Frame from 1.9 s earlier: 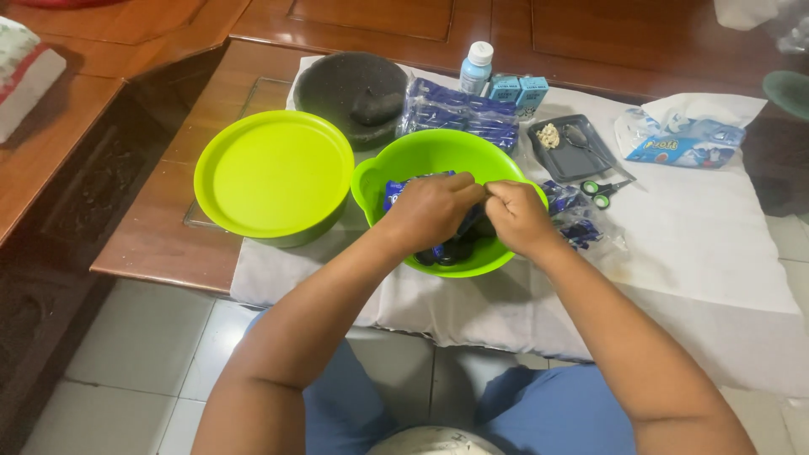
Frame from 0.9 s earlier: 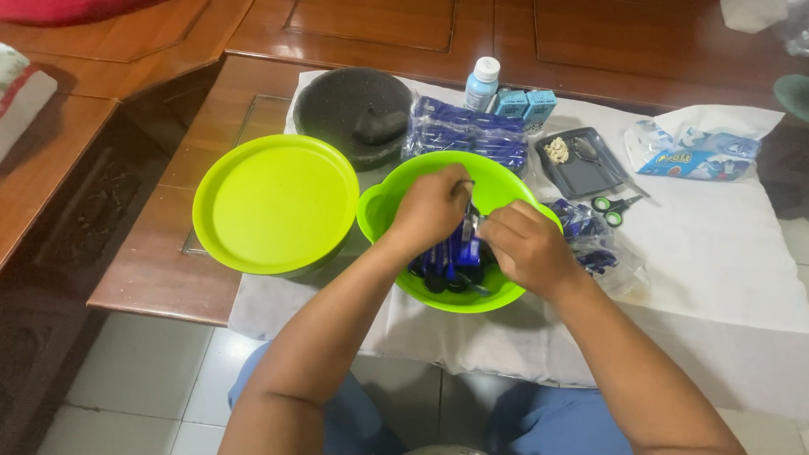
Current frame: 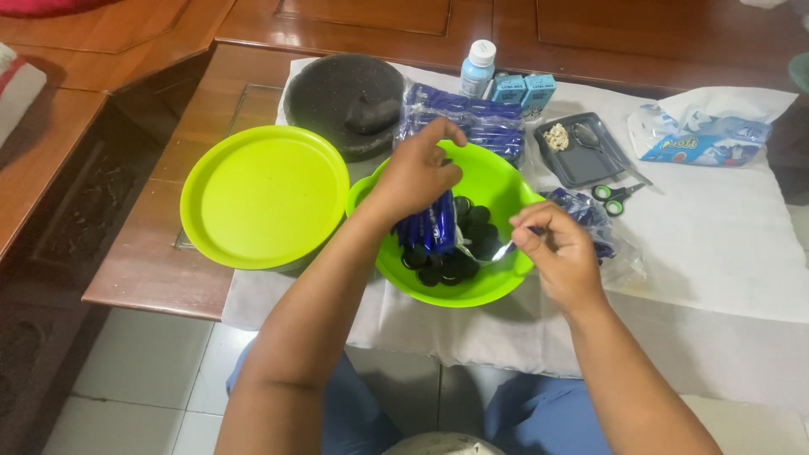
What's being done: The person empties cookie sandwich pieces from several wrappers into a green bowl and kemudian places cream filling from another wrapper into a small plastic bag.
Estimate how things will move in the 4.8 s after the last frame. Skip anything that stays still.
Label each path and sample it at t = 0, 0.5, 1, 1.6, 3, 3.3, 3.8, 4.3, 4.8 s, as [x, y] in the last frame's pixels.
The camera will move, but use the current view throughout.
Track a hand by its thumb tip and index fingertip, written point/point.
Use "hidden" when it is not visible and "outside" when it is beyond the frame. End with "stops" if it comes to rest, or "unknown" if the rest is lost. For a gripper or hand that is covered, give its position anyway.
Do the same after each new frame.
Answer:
bunch of empty blue cookie wrappers: [430, 225] [469, 244] [605, 208] [667, 217] [665, 212] [634, 198] [617, 205] hidden hidden
small clear plastic bag of wrappers: [594, 233] [594, 233] [594, 233] [609, 249] [604, 238] [607, 234] [600, 231] [641, 220] [624, 239]
left hand: [446, 176]/[463, 147] [473, 198]/[494, 177] [544, 198]/[535, 181] [611, 229]/[628, 211] [614, 193]/[640, 166] [611, 189]/[626, 162] [609, 190]/[640, 172] [645, 252]/[640, 182] [628, 276]/[614, 210]
right hand: [513, 232]/[518, 234] [453, 245]/[458, 220] [576, 212]/[601, 201] [649, 185]/[665, 200] [660, 210]/[693, 185] [594, 252]/[641, 193] [581, 242]/[589, 236] [613, 243]/[607, 231] [608, 237]/[594, 239]

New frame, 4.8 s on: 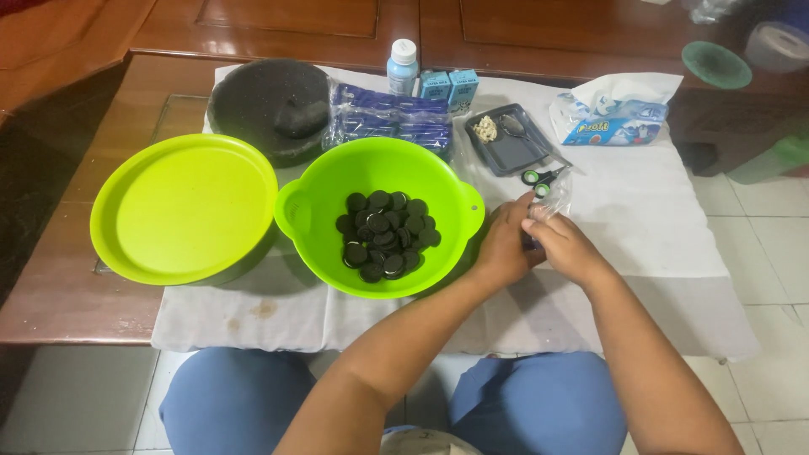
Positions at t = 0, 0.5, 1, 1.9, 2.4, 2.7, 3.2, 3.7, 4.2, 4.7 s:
small clear plastic bag of wrappers: [538, 221] [545, 217] [537, 219] [522, 246] [528, 239] [533, 236] [538, 232] [539, 234] [545, 230] [535, 234]
left hand: [549, 256]/[531, 196] [537, 241]/[529, 204] [540, 241]/[528, 217] [512, 231]/[521, 225] [524, 215]/[518, 231] [515, 206]/[518, 212] [516, 209]/[526, 210] [530, 220]/[545, 208] [542, 217]/[518, 229] [526, 211]/[524, 214]
right hand: [526, 221]/[516, 224] [517, 240]/[519, 235] [543, 225]/[546, 235] [516, 251]/[506, 262] [554, 209]/[572, 217] [553, 216]/[553, 219] [561, 199]/[559, 209] [538, 222]/[539, 223] [603, 195]/[587, 203] [546, 224]/[557, 208]

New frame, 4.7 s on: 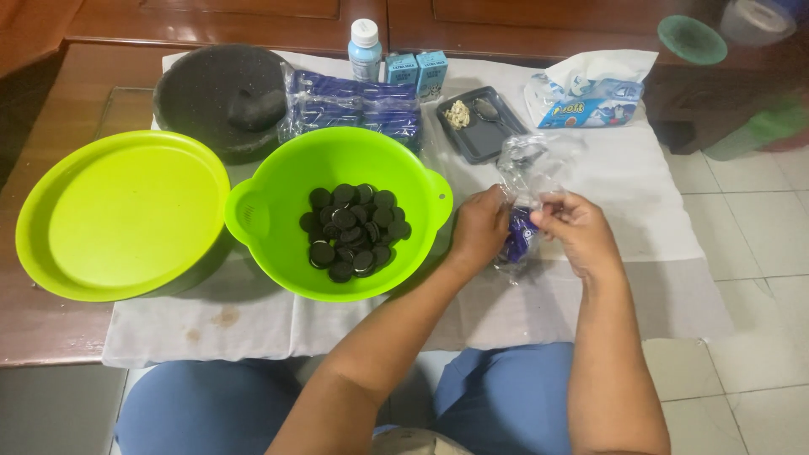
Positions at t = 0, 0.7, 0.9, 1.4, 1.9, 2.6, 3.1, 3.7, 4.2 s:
small clear plastic bag of wrappers: [520, 227] [541, 228] [547, 231] [545, 239] [535, 243] [515, 286] [534, 273] [536, 268] [532, 261]
left hand: [510, 204]/[507, 208] [540, 231]/[529, 232] [557, 245]/[535, 231] [524, 250]/[526, 245] [518, 237]/[514, 238] [549, 239]/[551, 219] [533, 244]/[556, 226] [522, 248]/[528, 241] [531, 241]/[520, 241]
right hand: [530, 217]/[542, 199] [546, 204]/[544, 204] [609, 182]/[586, 194] [665, 188]/[641, 187] [558, 239]/[539, 206] [565, 185]/[562, 196] [552, 188]/[552, 198] [550, 206]/[541, 196] [551, 214]/[542, 214]

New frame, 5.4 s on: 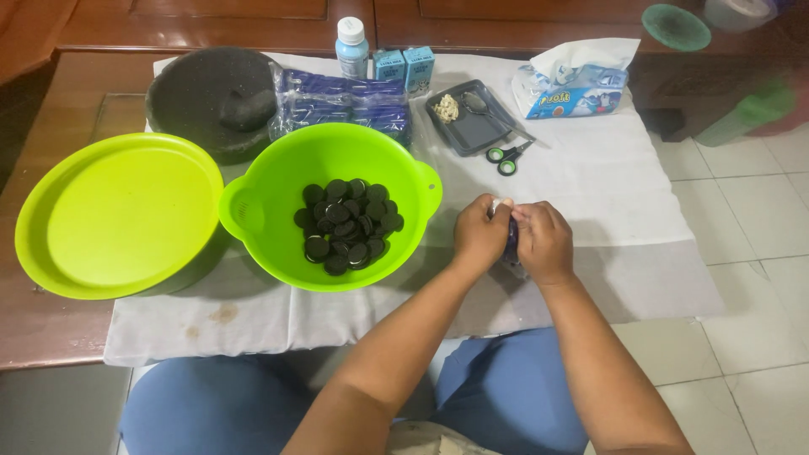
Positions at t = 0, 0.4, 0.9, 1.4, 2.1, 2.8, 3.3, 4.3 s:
left hand: [506, 200]/[504, 212] [501, 198]/[498, 205] [505, 206]/[504, 204] [496, 208]/[508, 201] [515, 214]/[528, 213] [513, 228]/[529, 205] [516, 225]/[514, 210] [504, 223]/[508, 215]
right hand: [514, 208]/[516, 211] [513, 219]/[509, 201] [520, 212]/[511, 207] [522, 208]/[511, 204] [522, 216]/[519, 206] [535, 206]/[532, 207] [529, 212]/[532, 208] [511, 222]/[523, 221]

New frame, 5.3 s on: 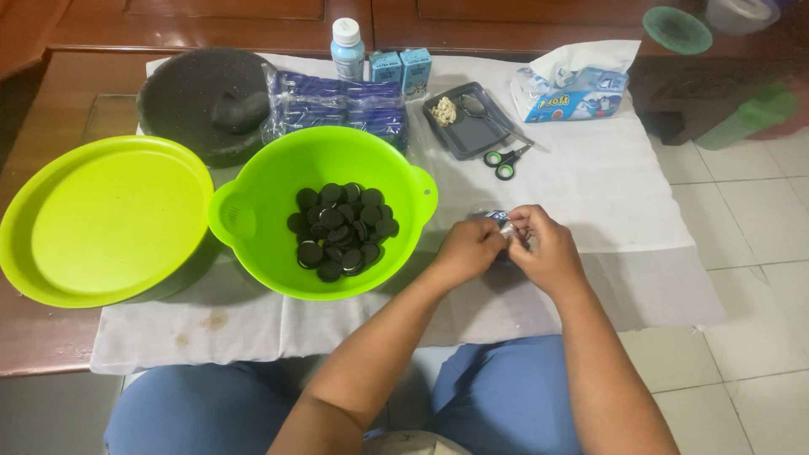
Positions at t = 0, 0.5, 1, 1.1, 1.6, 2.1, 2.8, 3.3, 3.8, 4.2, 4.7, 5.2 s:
small clear plastic bag of wrappers: [501, 230] [511, 244] [509, 238] [508, 234] [496, 224] [507, 235] [504, 236] [512, 254] [509, 257] [507, 269] [522, 234] [611, 168]
left hand: [501, 239]/[500, 244] [500, 239]/[500, 236] [500, 238]/[496, 234] [502, 239]/[494, 233] [504, 242]/[505, 240] [512, 258]/[520, 233] [514, 225]/[502, 206] [517, 242]/[514, 235] [528, 241]/[524, 222] [523, 249]/[520, 248] [517, 197]/[524, 204] [509, 219]/[503, 186]
right hand: [513, 240]/[510, 217] [518, 235]/[519, 222] [511, 239]/[511, 227] [509, 241]/[510, 229] [521, 233]/[518, 224] [518, 232]/[520, 224] [511, 244]/[512, 238] [526, 217]/[524, 228] [534, 214]/[533, 228] [567, 211]/[566, 220] [535, 210]/[540, 184] [615, 158]/[651, 162]

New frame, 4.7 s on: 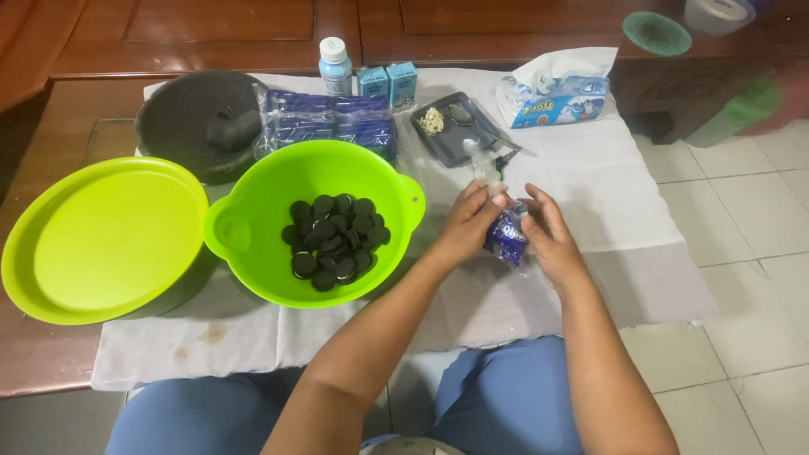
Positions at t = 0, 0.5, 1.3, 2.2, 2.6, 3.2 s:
small clear plastic bag of wrappers: [507, 234] [596, 167] [596, 150] [586, 155] stops
dark gray tray with cream and spoon: [455, 129] [455, 129] [455, 129] [455, 126] [455, 145] [460, 239]
left hand: [502, 199]/[510, 205] [497, 220]/[490, 189] [495, 216]/[486, 186] [451, 279]/[447, 246] [374, 304]/[370, 266] [344, 293]/[349, 277]
right hand: [520, 211]/[526, 186] [600, 157]/[636, 160] [604, 131]/[651, 121] [452, 166]/[454, 155] [445, 176]/[448, 169] [445, 280]/[447, 280]

